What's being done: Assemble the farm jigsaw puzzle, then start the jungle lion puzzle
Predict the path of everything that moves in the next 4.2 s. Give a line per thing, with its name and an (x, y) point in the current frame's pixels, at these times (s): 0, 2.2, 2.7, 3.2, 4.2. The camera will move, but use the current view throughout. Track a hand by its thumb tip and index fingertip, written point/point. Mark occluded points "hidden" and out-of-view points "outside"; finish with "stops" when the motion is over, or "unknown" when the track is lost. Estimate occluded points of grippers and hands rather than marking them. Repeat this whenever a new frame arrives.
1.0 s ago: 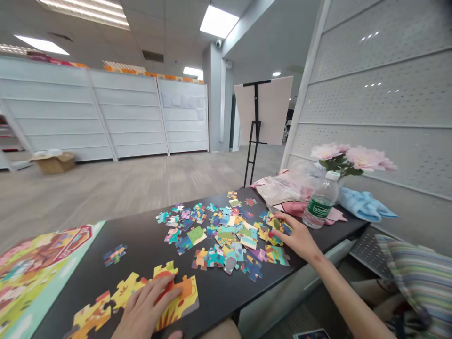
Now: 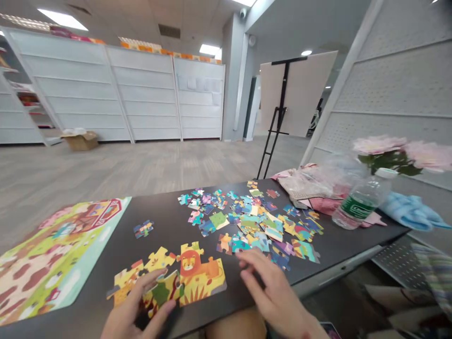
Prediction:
green tree-branch puzzle piece: (164, 292) (123, 316) stops
orange and yellow animal puzzle piece: (126, 281) hidden (127, 275) (137, 252) (131, 253)
left hand: (166, 302)/(163, 275) (165, 275)/(178, 259) (124, 281)/(144, 242) (126, 269)/(140, 250) (238, 239)/(245, 235)

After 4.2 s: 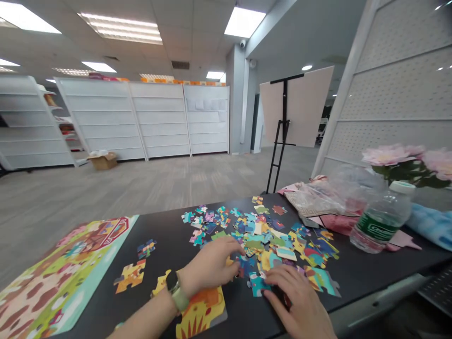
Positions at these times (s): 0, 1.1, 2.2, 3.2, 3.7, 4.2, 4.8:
blue and cream puzzle piece: hidden (233, 221) (225, 273) (230, 287) stops
light green puzzle piece: (220, 239) (220, 239) (220, 239) (222, 238) (222, 236) (182, 237) (173, 240)
left hand: (238, 262)/(246, 258) (239, 226)/(240, 218) (212, 284)/(223, 279) (226, 309)/(227, 294) (211, 269)/(218, 262) (182, 234)/(182, 231) (149, 238)/(151, 233)
right hand: (266, 289)/(264, 285) (268, 290)/(265, 283) (250, 249)/(244, 230) (224, 246)/(216, 233) (222, 242)/(217, 228) (228, 223)/(221, 224) (245, 236)/(238, 225)

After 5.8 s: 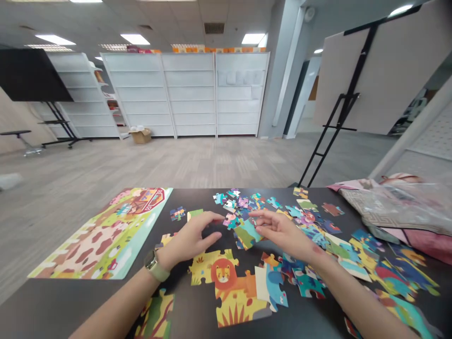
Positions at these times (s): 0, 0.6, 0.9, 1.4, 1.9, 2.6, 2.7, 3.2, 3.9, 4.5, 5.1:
green and teal puzzle piece: (247, 234) (213, 227) (212, 227) (209, 234) (209, 234) (209, 234) (209, 234) (213, 233) (212, 233) (207, 236) (204, 236)
yellow and teal hippo puzzle piece: hidden hidden hidden hidden (315, 251) (264, 237) (237, 234) (194, 228) (201, 212) (205, 218) (205, 219)
left hand: (220, 233)/(226, 221) (207, 224)/(206, 215) (213, 227)/(212, 217) (204, 216)/(201, 197) (190, 212)/(196, 202) (214, 234)/(219, 224) (216, 233)/(221, 219) (189, 227)/(192, 218) (196, 211)/(193, 208) (195, 213)/(200, 211) (202, 235)/(207, 222)
right hand: (253, 229)/(246, 217) (314, 198)/(307, 194) outside/(356, 305) (352, 314)/(332, 286) (330, 272)/(304, 243) (262, 226)/(269, 227) (239, 223)/(246, 224) (219, 239)/(210, 227) (217, 243)/(210, 225) (210, 241)/(207, 241) (236, 211)/(220, 208)

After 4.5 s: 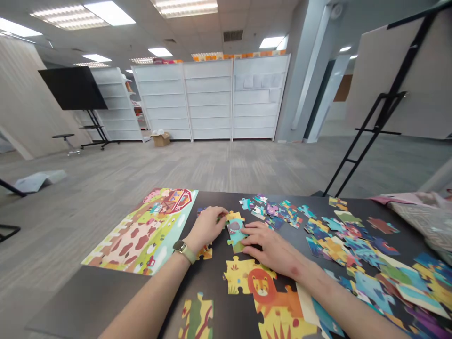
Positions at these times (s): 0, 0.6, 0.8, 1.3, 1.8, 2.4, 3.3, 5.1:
lion puzzle section: (268, 297) (268, 297) (268, 297) (268, 297) (268, 297) (254, 289) (264, 290) (264, 290)
green tree-branch puzzle piece: (196, 318) (196, 318) (196, 318) (196, 318) (196, 318) (200, 325) outside hidden
green and teal puzzle piece: (240, 244) (236, 243) (235, 244) (235, 242) (221, 247) (212, 261) (210, 300) hidden
yellow and teal hippo puzzle piece: (235, 224) (236, 226) (235, 226) (235, 225) (225, 229) (211, 240) (212, 267) hidden
left hand: (225, 219)/(229, 217) (233, 242)/(238, 229) (225, 220)/(232, 223) (236, 253)/(239, 229) (219, 260)/(227, 236) outside/(213, 325) (204, 310)/(215, 290) unknown
right hand: (243, 249)/(239, 250) (272, 220)/(254, 216) (277, 218)/(264, 218) (261, 235)/(253, 231) (259, 235)/(251, 236) (255, 311)/(237, 281) outside unknown

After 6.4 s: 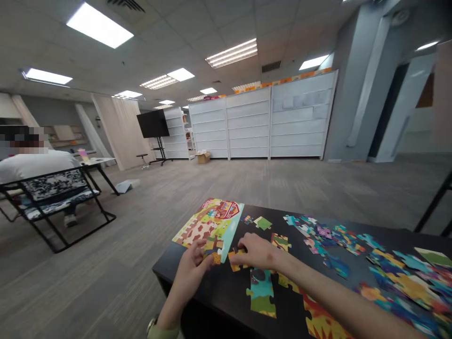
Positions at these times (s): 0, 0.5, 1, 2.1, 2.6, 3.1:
orange and yellow animal puzzle piece: (212, 250) (212, 253) (239, 255) (251, 237) stops
yellow and brown puzzle piece: (237, 260) (240, 257) (255, 260) (266, 246) (263, 244) (264, 243)
left hand: (219, 252)/(213, 242) (218, 258)/(210, 247) (245, 254)/(237, 245) (252, 239)/(255, 228) (253, 247)/(258, 240) (253, 246)/(257, 240)
right hand: (233, 260)/(238, 249) (237, 252)/(229, 245) (254, 258)/(244, 247) (268, 254)/(265, 248) (269, 252)/(263, 247) (268, 254)/(260, 244)

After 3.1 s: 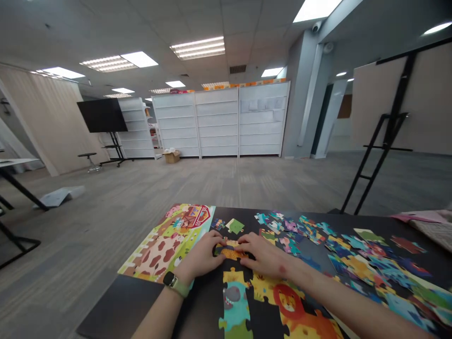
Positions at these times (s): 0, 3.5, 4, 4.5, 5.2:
green and teal puzzle piece: (237, 325) (237, 325) (237, 330) outside hidden
yellow and teal hippo puzzle piece: (234, 289) (234, 289) (234, 290) (226, 294) (219, 288)
yellow puzzle piece with blue figure: hidden hidden (265, 317) (250, 322) (255, 323)
left hand: (225, 256)/(229, 248) outside (232, 336)/(242, 303) outside/(231, 317) outside/(260, 332)

